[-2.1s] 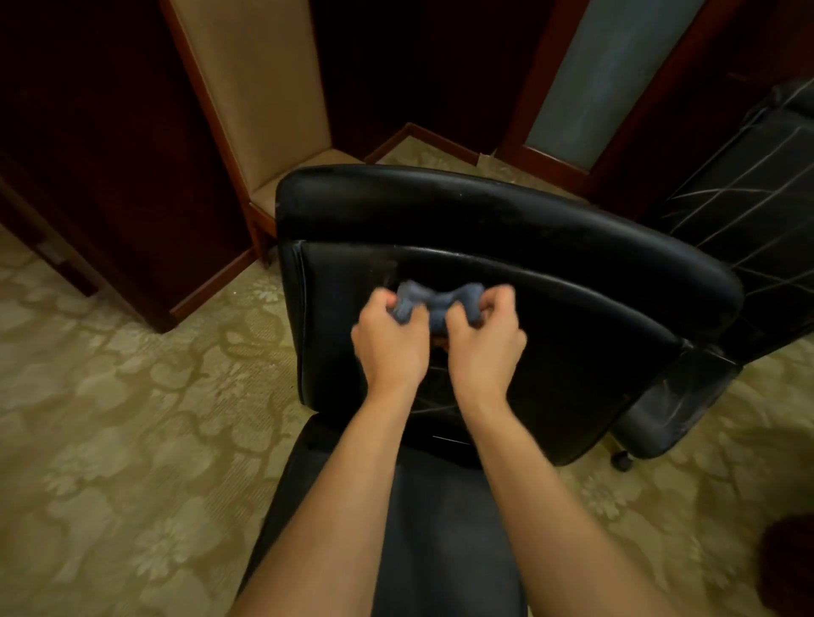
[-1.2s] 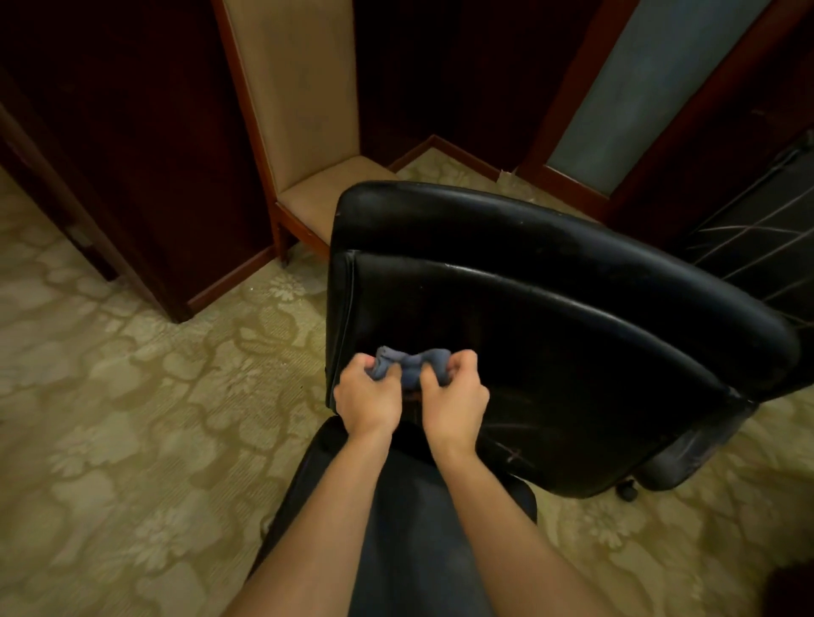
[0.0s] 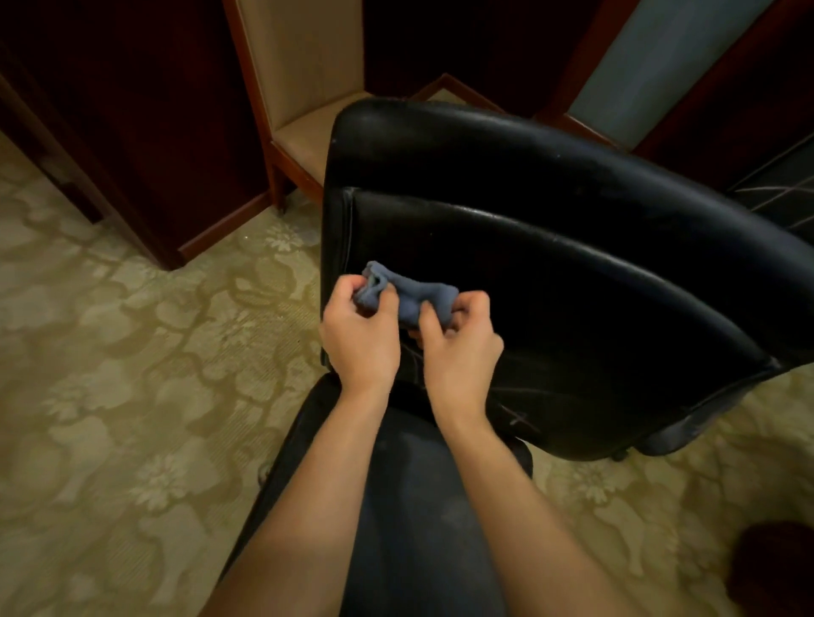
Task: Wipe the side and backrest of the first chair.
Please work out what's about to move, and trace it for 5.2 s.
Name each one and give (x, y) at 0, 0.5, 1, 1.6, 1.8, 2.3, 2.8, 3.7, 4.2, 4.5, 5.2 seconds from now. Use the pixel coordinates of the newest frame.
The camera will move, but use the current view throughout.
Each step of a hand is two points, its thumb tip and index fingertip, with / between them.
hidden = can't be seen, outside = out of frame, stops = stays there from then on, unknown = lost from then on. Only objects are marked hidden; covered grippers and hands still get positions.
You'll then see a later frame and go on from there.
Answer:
blue cloth: (407, 295) (394, 389) (408, 377) (429, 364) (421, 386) (438, 403) (499, 348) (544, 316) (476, 447) (493, 431) (554, 386)
left hand: (388, 288)/(380, 294) (374, 384)/(368, 379) (390, 370)/(385, 365) (411, 362)/(405, 355) (404, 387)/(397, 381) (422, 395)/(417, 390) (472, 337)/(471, 334) (527, 290)/(515, 301) (457, 434)/(456, 433) (481, 422)/(473, 416) (528, 375)/(527, 373)
right hand: (428, 303)/(443, 304) (410, 400)/(419, 401) (423, 383)/(432, 380) (450, 373)/(462, 376) (439, 396)/(450, 400) (454, 408)/(456, 409) (526, 353)/(541, 358) (572, 320)/(585, 332) (496, 455)/(503, 460) (510, 441)/(516, 440) (581, 393)/(593, 399)

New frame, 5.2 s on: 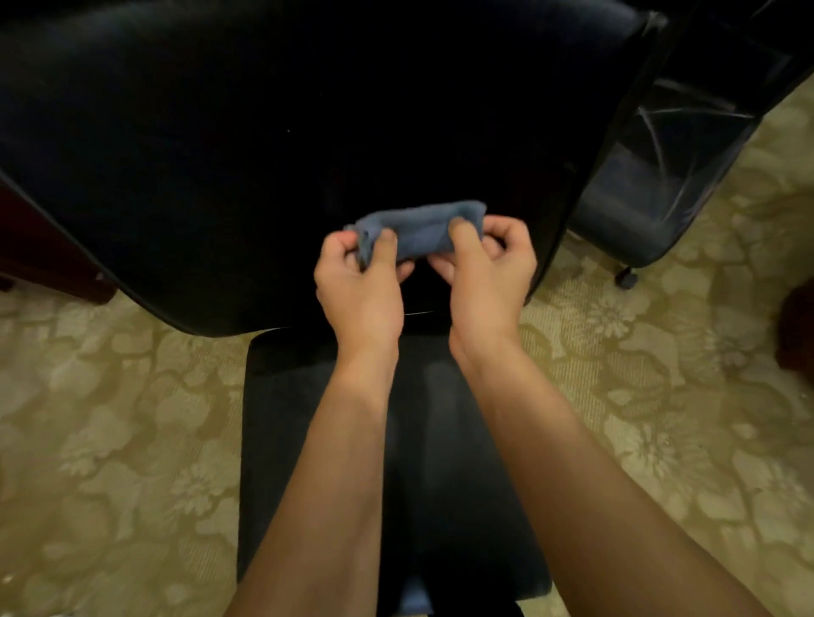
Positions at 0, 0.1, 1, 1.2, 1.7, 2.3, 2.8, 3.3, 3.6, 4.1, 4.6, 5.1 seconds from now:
blue cloth: (420, 229) (423, 267) (417, 173) (457, 289) (519, 41) (144, 28) (199, 322) outside (144, 237) outside (139, 199) (275, 342)
left hand: (384, 230)/(380, 229) (393, 268)/(387, 266) (369, 175)/(362, 165) (420, 299)/(417, 295) (457, 61)/(448, 50) (67, 36)/(45, 19) (173, 339)/(165, 333) outside (115, 245)/(116, 240) outside (135, 226)/(151, 202) (260, 349)/(267, 352)
right hand: (457, 222)/(470, 223) (454, 269)/(467, 269) (468, 178)/(482, 176) (491, 284)/(505, 282) (582, 18)/(608, 8) (221, 29)/(238, 22) (239, 308)/(244, 308) (57, 59)/(67, 71) (186, 233)/(182, 235) outside (122, 206)/(136, 199) (294, 349)/(294, 349)

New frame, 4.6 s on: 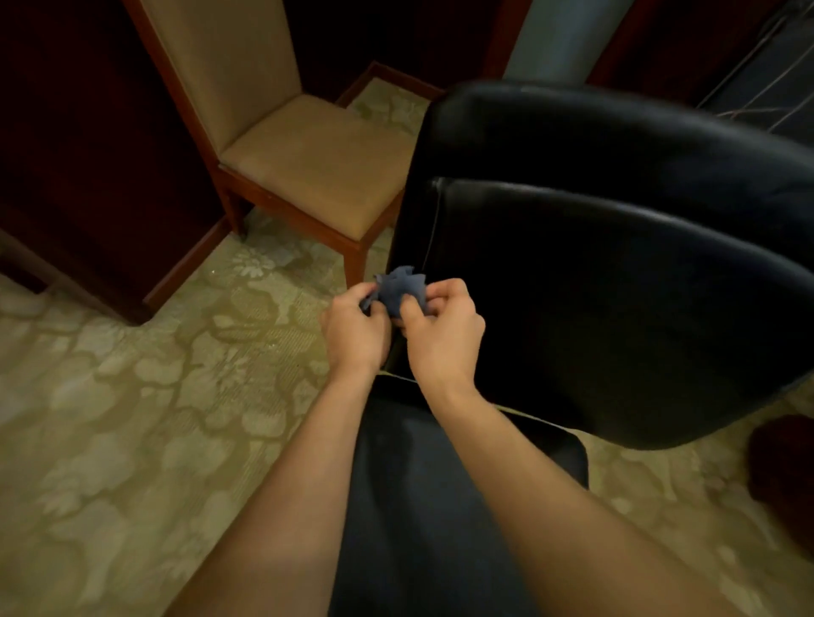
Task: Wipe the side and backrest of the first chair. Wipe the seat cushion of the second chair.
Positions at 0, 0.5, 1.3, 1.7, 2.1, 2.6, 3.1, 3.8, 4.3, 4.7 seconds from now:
blue cloth: (398, 289) (419, 413) (633, 474) (672, 485) (760, 469) outside outside outside outside outside
left hand: (372, 303)/(380, 286) (396, 415)/(405, 420) (599, 450)/(611, 453) (646, 486)/(631, 479) (734, 477)/(746, 475) outside outside outside outside outside
right hand: (407, 297)/(421, 294) (440, 422)/(445, 422) (664, 487)/(669, 488) (704, 479)/(717, 479) (780, 449)/(789, 452) outside outside outside outside outside

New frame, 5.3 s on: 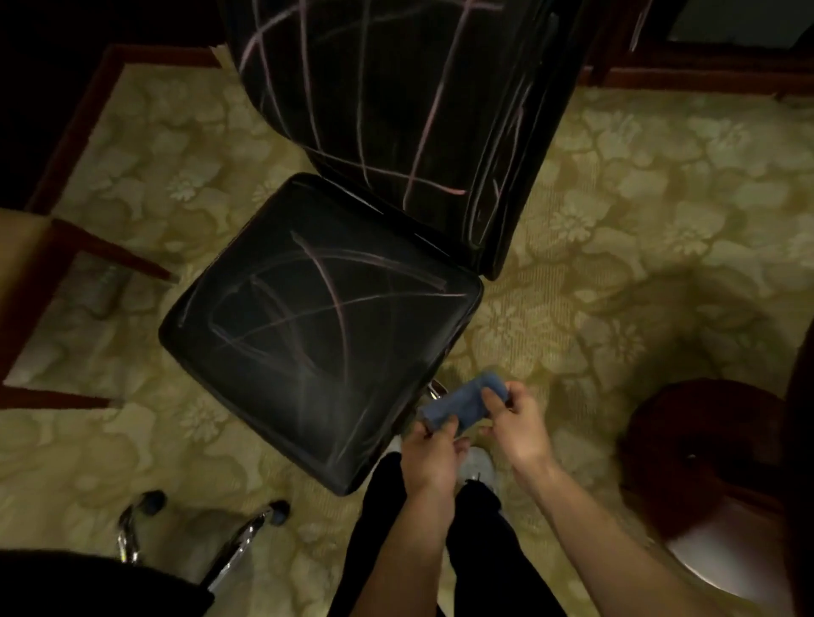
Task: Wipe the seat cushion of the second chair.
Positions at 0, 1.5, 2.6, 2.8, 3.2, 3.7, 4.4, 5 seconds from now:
blue cloth: (464, 403) (481, 309) (460, 339) (466, 327) (417, 409) (434, 379) (353, 479) (403, 430)
left hand: (451, 423)/(449, 416) (478, 320)/(483, 331) (456, 360)/(463, 364) (463, 342)/(467, 344) (416, 430)/(423, 442) (431, 401)/(439, 403) (353, 490)/(351, 493) (391, 448)/(394, 451)
right hand: (485, 393)/(488, 399) (491, 298)/(493, 306) (472, 320)/(479, 334) (475, 313)/(482, 326) (431, 384)/(428, 390) (448, 355)/(450, 367) (368, 451)/(373, 459) (413, 418)/(416, 403)

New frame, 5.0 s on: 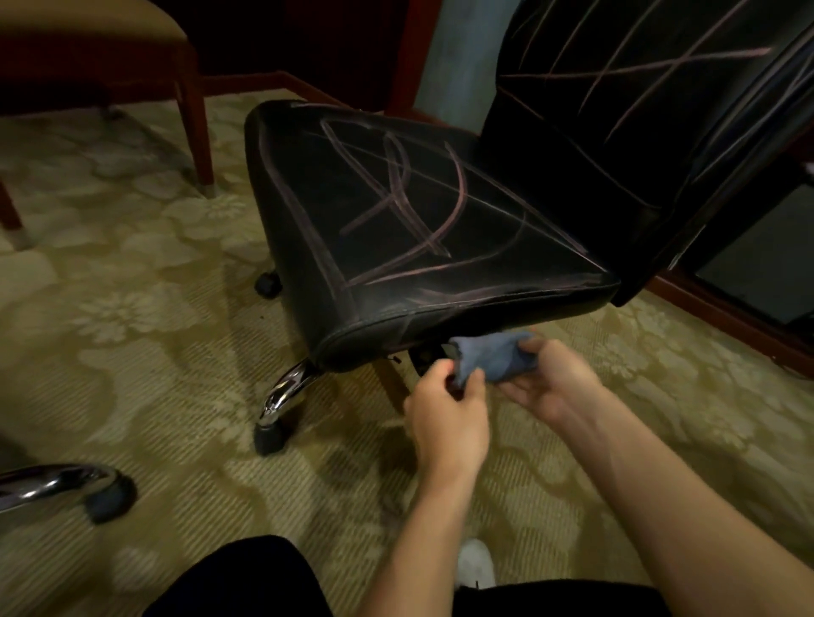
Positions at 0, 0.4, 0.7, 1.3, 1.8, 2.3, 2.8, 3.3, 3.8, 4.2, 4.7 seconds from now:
blue cloth: (491, 356) (435, 343) (330, 361) (458, 327) (346, 324) (355, 335) (390, 375) (394, 376) (392, 364) (429, 378) (370, 324)
black office chair with chalk-scribbled seat: (534, 197) (534, 197) (534, 197) (534, 197) (534, 197) (534, 197) (517, 191) (516, 188) (518, 189) (508, 183) (493, 177)
left hand: (471, 365)/(469, 375) (413, 348)/(413, 351) (294, 362)/(302, 368) (440, 337)/(445, 360) (311, 323)/(305, 331) (319, 339)/(315, 345) (364, 385)/(377, 403) (362, 382)/(349, 372) (407, 397)/(380, 363) (424, 387)/(419, 374) (386, 346)/(356, 317)
right hand: (513, 345)/(510, 341) (460, 332)/(463, 332) (367, 354)/(371, 356) (498, 303)/(503, 311) (384, 293)/(400, 301) (393, 304)/(409, 314) (385, 317)/(421, 301) (423, 367)/(417, 350) (416, 361)/(408, 334) (456, 370)/(451, 364) (390, 313)/(383, 295)

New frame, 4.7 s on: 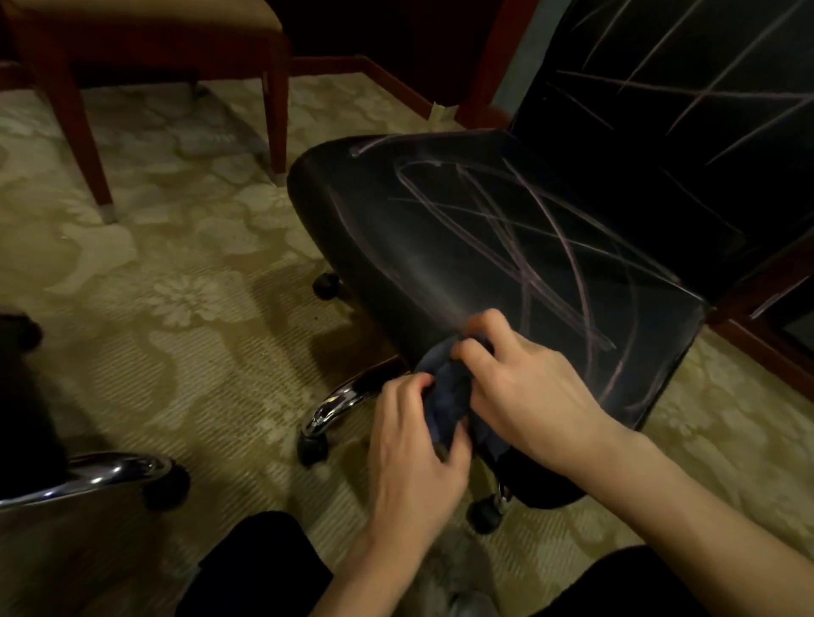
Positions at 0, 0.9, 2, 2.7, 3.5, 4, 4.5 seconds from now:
blue cloth: (449, 394) (544, 441) (441, 365) (515, 386) (372, 344) (401, 433) (522, 481)
black office chair with chalk-scribbled seat: (585, 216) (587, 210) (563, 188) (551, 188) (551, 181) (504, 169) (477, 173)
left hand: (464, 423)/(434, 382) (537, 456)/(525, 441) (444, 385)/(435, 368) (517, 405)/(511, 398) (367, 355)/(358, 340) (402, 460)/(398, 442) (497, 505)/(499, 478)
right hand: (472, 386)/(466, 363) (562, 410)/(560, 407) (470, 355)/(467, 347) (537, 376)/(537, 368) (413, 347)/(412, 335) (426, 428)/(425, 400) (550, 500)/(545, 470)

